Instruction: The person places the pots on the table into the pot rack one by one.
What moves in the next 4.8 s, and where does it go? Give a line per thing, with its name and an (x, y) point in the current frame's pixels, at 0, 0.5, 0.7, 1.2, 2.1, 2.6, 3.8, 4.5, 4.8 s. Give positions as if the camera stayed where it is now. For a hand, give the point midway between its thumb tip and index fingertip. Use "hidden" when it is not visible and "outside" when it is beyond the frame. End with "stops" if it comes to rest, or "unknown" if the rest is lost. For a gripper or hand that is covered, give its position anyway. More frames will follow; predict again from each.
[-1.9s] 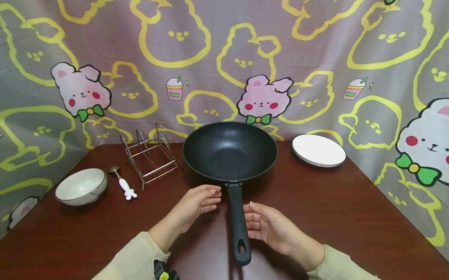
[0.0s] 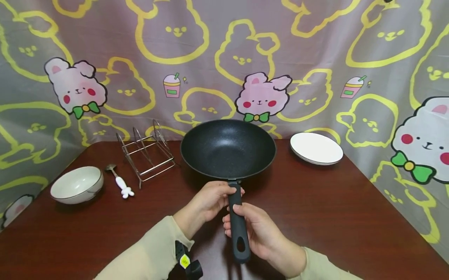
black wok with long handle: (228, 152) (229, 155) (230, 157) (229, 151) (224, 124) (212, 107) (173, 88) (155, 86) (149, 91)
left hand: (239, 191) (241, 194) (242, 197) (244, 199) (237, 188) (227, 177) (211, 169) (196, 163) (191, 163)
right hand: (230, 209) (233, 216) (234, 222) (236, 229) (230, 228) (222, 217) (207, 203) (194, 198) (190, 197)

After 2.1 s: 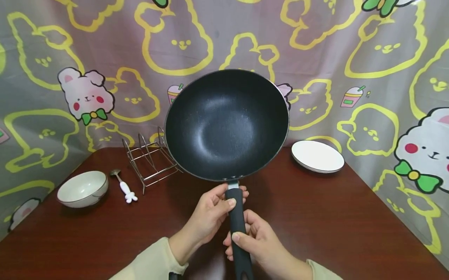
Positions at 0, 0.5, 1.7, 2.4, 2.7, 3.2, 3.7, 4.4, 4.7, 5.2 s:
black wok with long handle: (227, 131) (216, 114) (179, 96) (162, 93) (155, 98) (143, 105) (138, 111) (135, 119) stops
left hand: (239, 193) (230, 182) (214, 174) (199, 168) (194, 168) (184, 169) (181, 173) (178, 176) (176, 176) (174, 173)
right hand: (232, 232) (225, 222) (210, 208) (197, 203) (193, 202) (186, 201) (182, 205) (179, 207) (176, 207) (173, 203)

